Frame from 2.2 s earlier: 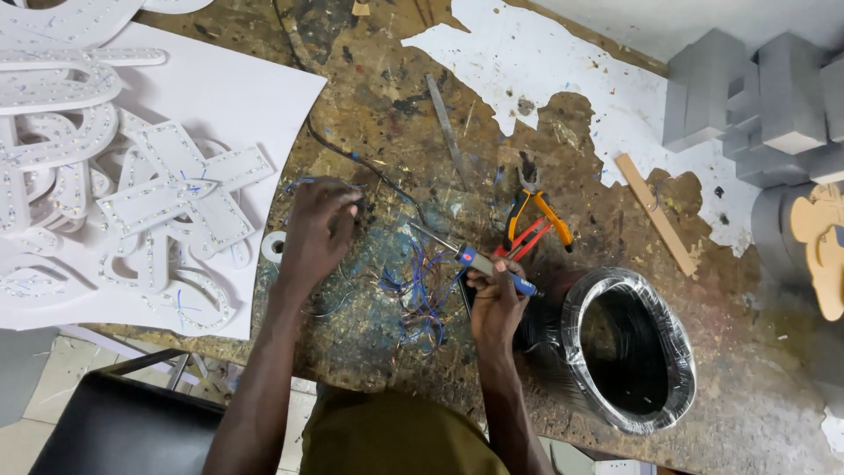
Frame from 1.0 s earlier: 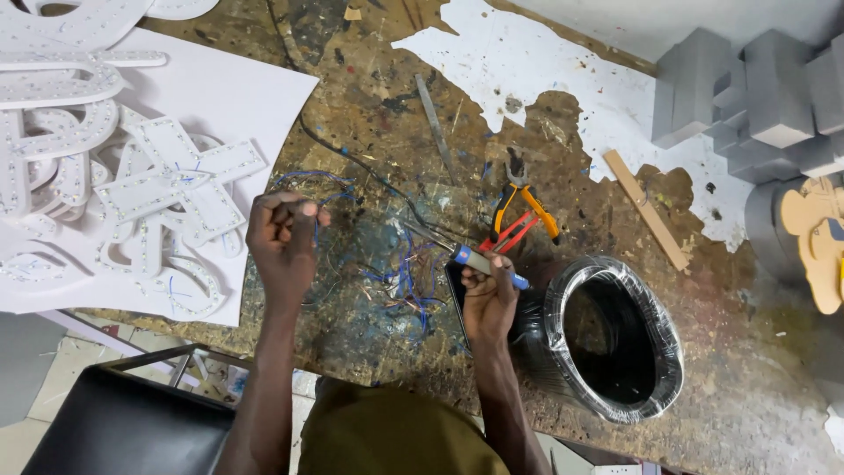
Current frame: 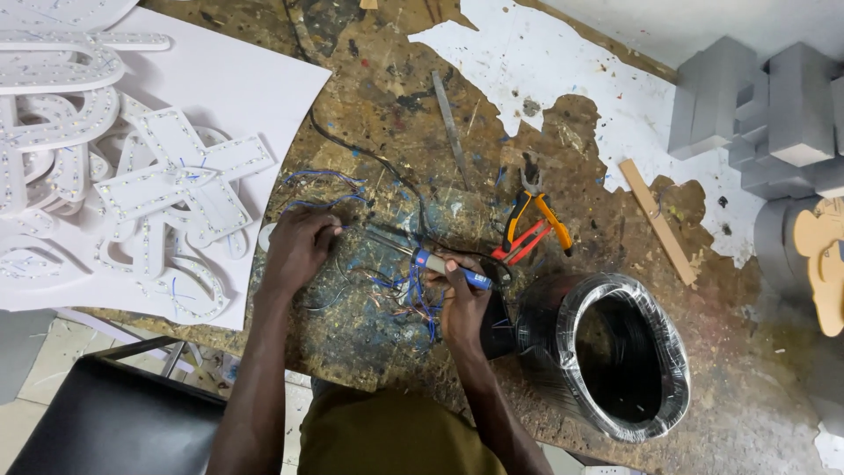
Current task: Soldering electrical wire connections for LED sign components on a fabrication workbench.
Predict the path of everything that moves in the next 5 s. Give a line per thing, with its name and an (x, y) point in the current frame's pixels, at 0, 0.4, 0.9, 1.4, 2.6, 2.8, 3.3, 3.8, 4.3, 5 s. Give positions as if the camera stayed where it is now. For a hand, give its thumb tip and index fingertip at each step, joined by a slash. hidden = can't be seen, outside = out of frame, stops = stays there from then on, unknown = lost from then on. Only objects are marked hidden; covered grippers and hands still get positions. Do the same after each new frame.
blue and grey soldering iron: (426, 260) (422, 258) (422, 258) (421, 258) (460, 252) (459, 252) (483, 252) (479, 253) (442, 261) (421, 262)
left hand: (346, 228)/(341, 227) (345, 225)/(339, 228) (344, 225)/(340, 228) (344, 227)/(339, 230) (367, 200)/(357, 196) (362, 185)/(362, 184) (412, 231)/(400, 232) (399, 246)/(402, 245) (341, 226)/(340, 231) (348, 228)/(343, 234)
right hand: (449, 263)/(448, 258) (447, 264)/(445, 259) (445, 265)/(442, 259) (444, 265)/(442, 260) (486, 260)/(487, 259) (486, 260)/(483, 255) (512, 261)/(501, 253) (507, 261)/(499, 255) (468, 268)/(465, 263) (442, 270)/(439, 264)

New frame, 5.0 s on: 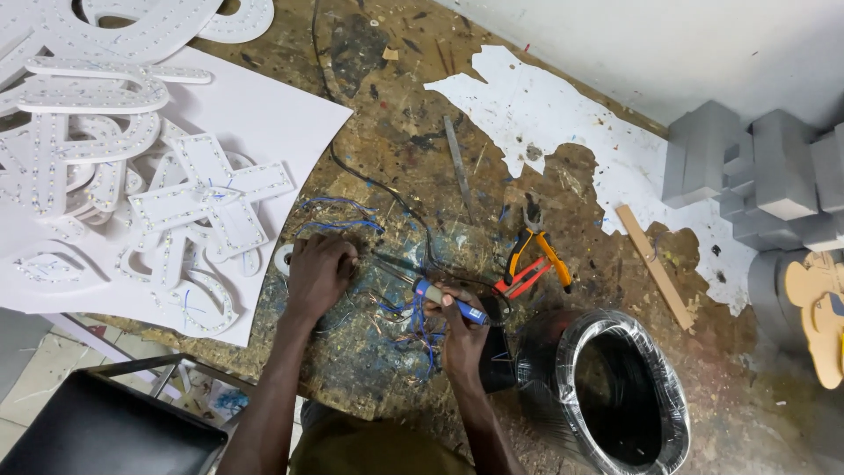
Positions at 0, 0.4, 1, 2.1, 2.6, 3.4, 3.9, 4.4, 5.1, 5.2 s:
blue and grey soldering iron: (426, 289) (426, 289) (425, 290) (452, 284) (471, 283) (494, 284) (472, 284) (437, 287) (429, 289) (430, 288)
short blue wire: hidden hidden hidden hidden hidden (430, 288) (363, 291) (362, 258) stops
left hand: (357, 253)/(352, 258) (360, 257)/(352, 260) (362, 254)/(354, 259) (360, 240)/(357, 243) (379, 221)/(371, 226) (423, 283)/(404, 293) (362, 255)/(366, 255) (354, 258)/(354, 262) stops
right hand: (446, 298)/(443, 292) (445, 298)/(444, 293) (446, 300)/(444, 293) (478, 295)/(475, 289) (499, 293)/(495, 286) (521, 296)/(511, 286) (501, 297)/(496, 292) (461, 293)/(460, 289) (454, 295)/(450, 292) (454, 295)/(452, 293)

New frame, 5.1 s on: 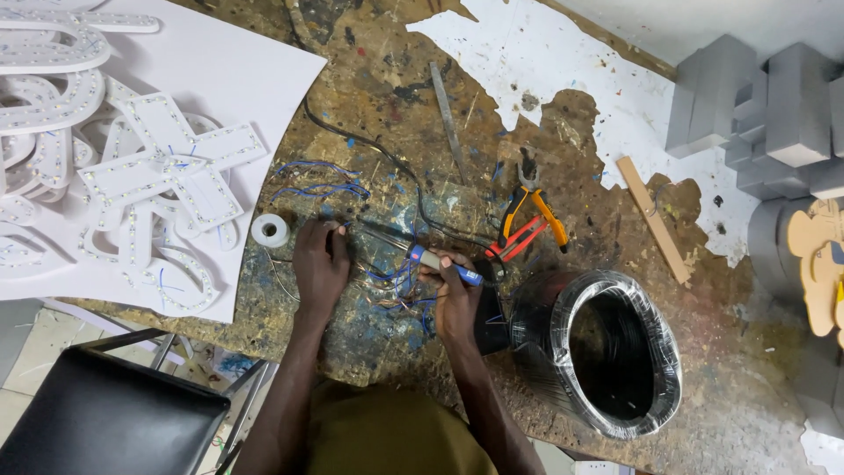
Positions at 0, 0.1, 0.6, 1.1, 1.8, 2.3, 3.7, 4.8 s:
blue and grey soldering iron: (419, 255) (419, 254) (419, 254) (419, 255) (441, 249) (458, 248) (470, 261) (506, 245)
short blue wire: (346, 226) (346, 226) (345, 227) (345, 227) (344, 203) (381, 194) hidden hidden
short blue wire: hidden hidden hidden hidden hidden hidden (361, 266) (393, 264)
left hand: (337, 227)/(339, 233) (338, 228)/(339, 233) (335, 227)/(340, 233) (336, 226)/(340, 235) (337, 206)/(335, 207) (380, 197)/(372, 197) (342, 249)/(347, 253) (391, 250)/(387, 233)
right hand: (445, 260)/(441, 257) (446, 261)/(443, 258) (446, 260)/(442, 258) (445, 260)/(441, 258) (469, 258)/(467, 256) (483, 259)/(480, 254) (500, 272)/(493, 265) (535, 258)/(523, 249)

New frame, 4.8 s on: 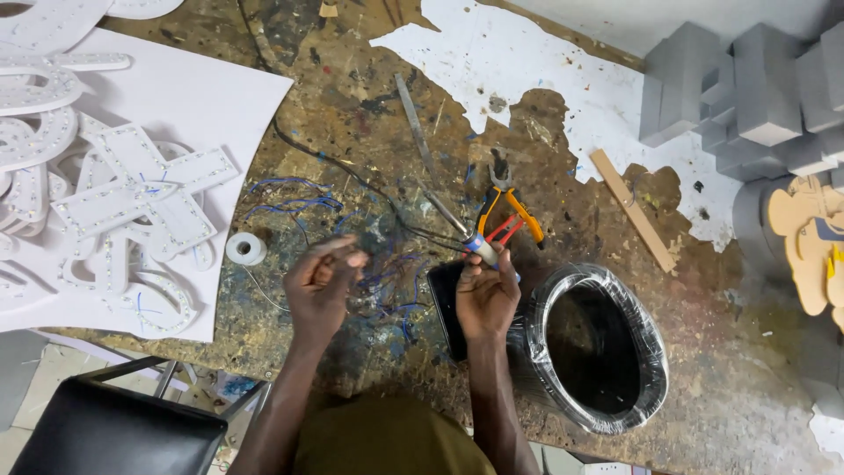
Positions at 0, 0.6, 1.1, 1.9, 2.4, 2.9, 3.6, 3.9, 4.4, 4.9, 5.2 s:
blue and grey soldering iron: (477, 244) (405, 267) (388, 274) (383, 273) (383, 274) (384, 274) (385, 274) (407, 265) (449, 255) (466, 250) (468, 250)
short blue wire: (359, 270) (289, 257) (294, 264) (290, 265) (294, 267) (295, 266) (295, 266) (289, 247) (340, 210) hidden hidden
left hand: (355, 258)/(350, 241) (283, 264)/(281, 253) (285, 265)/(286, 267) (283, 267)/(288, 264) (284, 270)/(289, 267) (288, 269)/(293, 267) (289, 267)/(294, 266) (279, 250)/(287, 250) (343, 210)/(339, 206) (380, 231)/(378, 239) (403, 222)/(396, 222)
right hand: (507, 254)/(495, 247) (437, 270)/(433, 264) (423, 277)/(416, 271) (417, 277)/(411, 272) (417, 277)/(411, 272) (419, 277)/(416, 271) (419, 276)/(414, 271) (442, 268)/(438, 263) (481, 259)/(470, 253) (496, 259)/(485, 252) (498, 258)/(486, 253)

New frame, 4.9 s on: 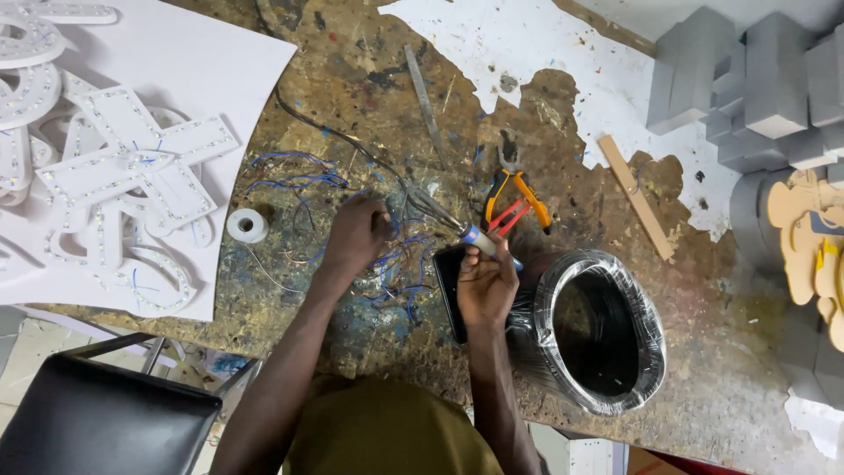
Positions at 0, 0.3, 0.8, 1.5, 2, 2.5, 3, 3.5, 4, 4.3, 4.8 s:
blue and grey soldering iron: (475, 236) (476, 236) (469, 236) (395, 259) (396, 262) (394, 264) (395, 265) (394, 263) (419, 257) (449, 246) (479, 244)
short blue wire: hidden hidden (282, 213) (307, 249) (309, 251) (309, 252) (311, 252) (311, 252) (305, 246) (310, 195) hidden
left hand: (386, 213)/(384, 221) (410, 205)/(402, 205) (267, 198)/(265, 188) (297, 248)/(299, 245) (304, 247)/(303, 243) (303, 249)/(303, 243) (306, 249)/(305, 244) (304, 251)/(302, 250) (299, 247)/(302, 246) (306, 192)/(304, 195) (398, 213)/(391, 213)
right hand: (504, 246)/(494, 239) (506, 245)/(495, 240) (500, 245)/(488, 237) (431, 261)/(426, 255) (432, 263)/(425, 256) (430, 264)/(423, 258) (429, 265)/(426, 259) (429, 266)/(422, 260) (454, 257)/(447, 254) (481, 249)/(470, 245) (508, 251)/(497, 244)

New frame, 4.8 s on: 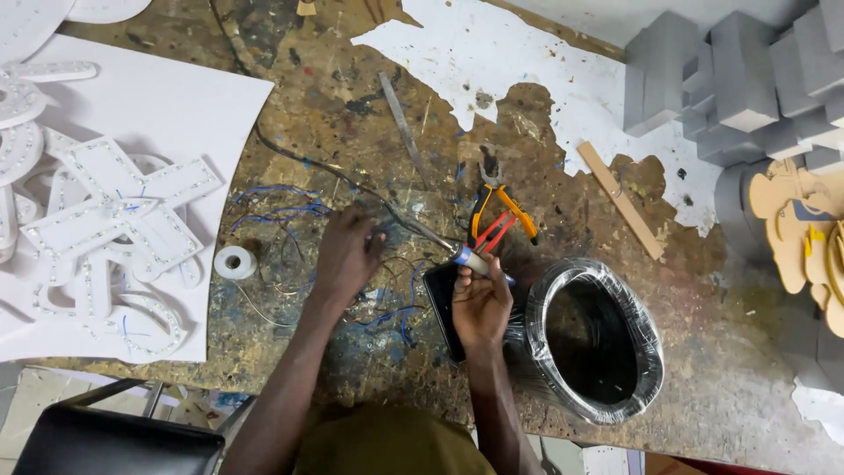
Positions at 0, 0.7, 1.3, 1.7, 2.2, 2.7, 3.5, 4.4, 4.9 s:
blue and grey soldering iron: (467, 257) (428, 267) (389, 284) (387, 285) (385, 286) (390, 283) (460, 255) (471, 254) (403, 282)
short blue wire: hidden (302, 303) (311, 325) (312, 326) (311, 327) (310, 326) hidden hidden hidden
short blue wire: hidden hidden hidden hidden hidden hidden hidden (405, 259) (285, 316)
left hand: (383, 234)/(377, 234) (268, 276)/(257, 269) (291, 280)/(288, 282) (293, 283)/(292, 284) (292, 283)/(293, 282) (293, 285)/(292, 285) (341, 210)/(337, 207) (368, 232)/(368, 225) (288, 291)/(296, 283)
right hand: (496, 262)/(484, 256) (465, 268)/(451, 262) (424, 283)/(419, 277) (421, 283)/(415, 279) (420, 284)/(413, 281) (425, 282)/(416, 277) (490, 261)/(478, 257) (499, 261)/(487, 257) (441, 277)/(430, 272)

